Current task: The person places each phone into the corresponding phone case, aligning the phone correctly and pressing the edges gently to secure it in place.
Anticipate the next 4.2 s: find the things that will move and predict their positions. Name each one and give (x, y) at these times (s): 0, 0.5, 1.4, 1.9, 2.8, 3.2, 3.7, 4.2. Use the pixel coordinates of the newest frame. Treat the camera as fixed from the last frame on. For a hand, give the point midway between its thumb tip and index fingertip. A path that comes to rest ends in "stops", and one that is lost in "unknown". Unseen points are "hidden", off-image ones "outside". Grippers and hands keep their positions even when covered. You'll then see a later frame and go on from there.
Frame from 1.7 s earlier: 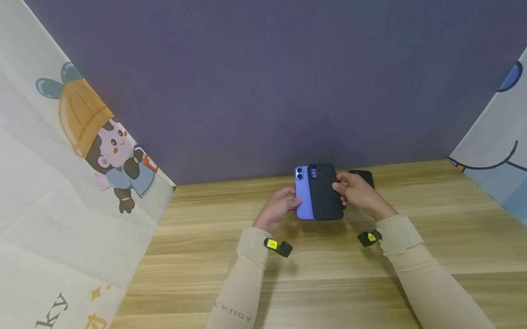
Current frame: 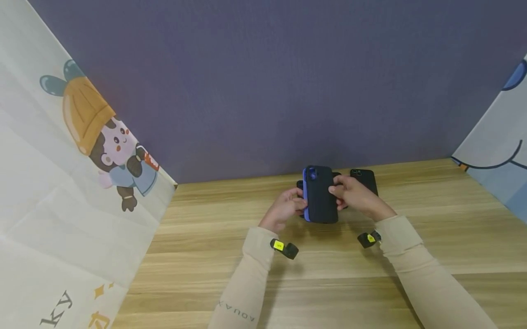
left hand: (310, 202) (311, 203) (313, 199) (318, 196) (315, 200) (316, 200) (314, 201) (316, 205)

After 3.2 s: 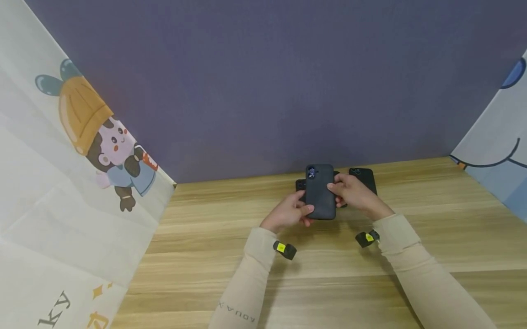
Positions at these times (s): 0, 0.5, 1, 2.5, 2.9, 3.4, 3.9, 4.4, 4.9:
blue smartphone: (320, 192) (319, 192) (319, 192) (323, 200) (323, 202) (318, 193) (312, 185) (319, 185) (322, 189)
black phone case: (320, 192) (319, 192) (319, 192) (323, 200) (323, 202) (318, 193) (312, 185) (319, 185) (322, 189)
left hand: (314, 199) (313, 200) (315, 204) (316, 208) (319, 210) (317, 206) (313, 197) (318, 197) (317, 199)
right hand: (332, 186) (332, 187) (331, 188) (340, 179) (342, 181) (327, 193) (325, 200) (326, 185) (328, 185)

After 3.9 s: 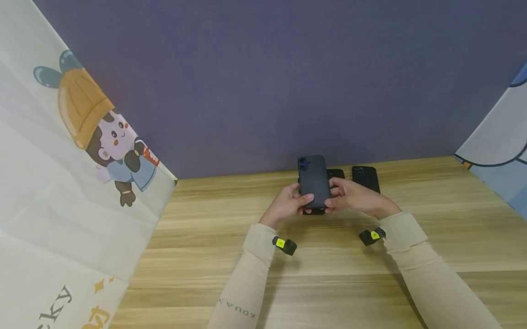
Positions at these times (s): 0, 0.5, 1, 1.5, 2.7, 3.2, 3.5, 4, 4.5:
blue smartphone: (315, 182) (322, 182) (324, 186) (323, 190) (313, 203) (313, 202) (313, 203) (314, 206) (325, 184)
black phone case: (315, 182) (322, 182) (324, 186) (323, 190) (313, 203) (313, 202) (313, 203) (314, 206) (325, 184)
left hand: (315, 193) (320, 194) (320, 196) (320, 201) (303, 182) (302, 181) (301, 181) (302, 185) (317, 200)
right hand: (327, 197) (328, 182) (331, 182) (329, 187) (318, 194) (319, 194) (318, 194) (319, 197) (334, 181)

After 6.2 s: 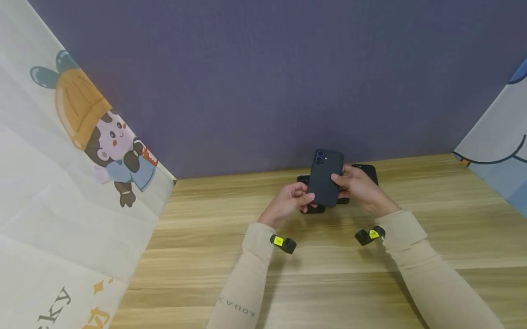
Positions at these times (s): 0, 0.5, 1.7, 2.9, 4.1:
blue smartphone: (325, 178) (322, 185) (315, 195) (317, 197) (306, 189)
black phone case: (325, 178) (322, 185) (315, 195) (317, 197) (306, 189)
left hand: (317, 198) (316, 196) (308, 190) (310, 191) (299, 185)
right hand: (334, 176) (330, 182) (323, 187) (328, 183) (318, 202)

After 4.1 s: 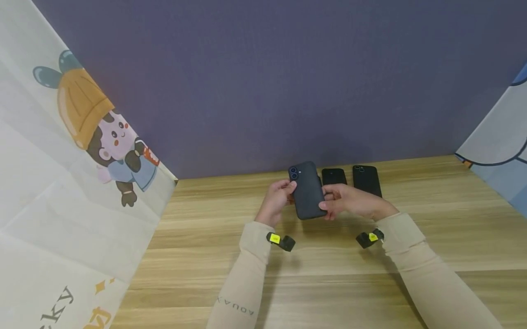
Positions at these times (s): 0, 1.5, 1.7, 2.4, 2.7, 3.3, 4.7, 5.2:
blue smartphone: (307, 190) (309, 192) (308, 192) (306, 191) (306, 192) (298, 196) (290, 195) (287, 197)
black phone case: (307, 190) (309, 192) (308, 192) (306, 191) (306, 192) (298, 196) (290, 195) (287, 197)
left hand: (300, 186) (304, 192) (304, 191) (302, 192) (302, 193) (291, 195) (283, 198) (283, 198)
right hand: (319, 203) (323, 198) (323, 197) (323, 196) (322, 197) (314, 198) (300, 199) (297, 200)

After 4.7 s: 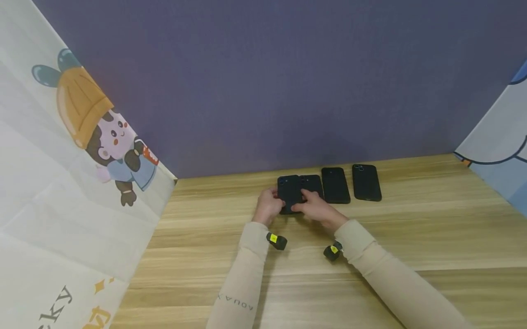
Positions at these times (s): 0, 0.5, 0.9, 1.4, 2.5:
left hand: (283, 197) (283, 197) (286, 194) (294, 205) (294, 205)

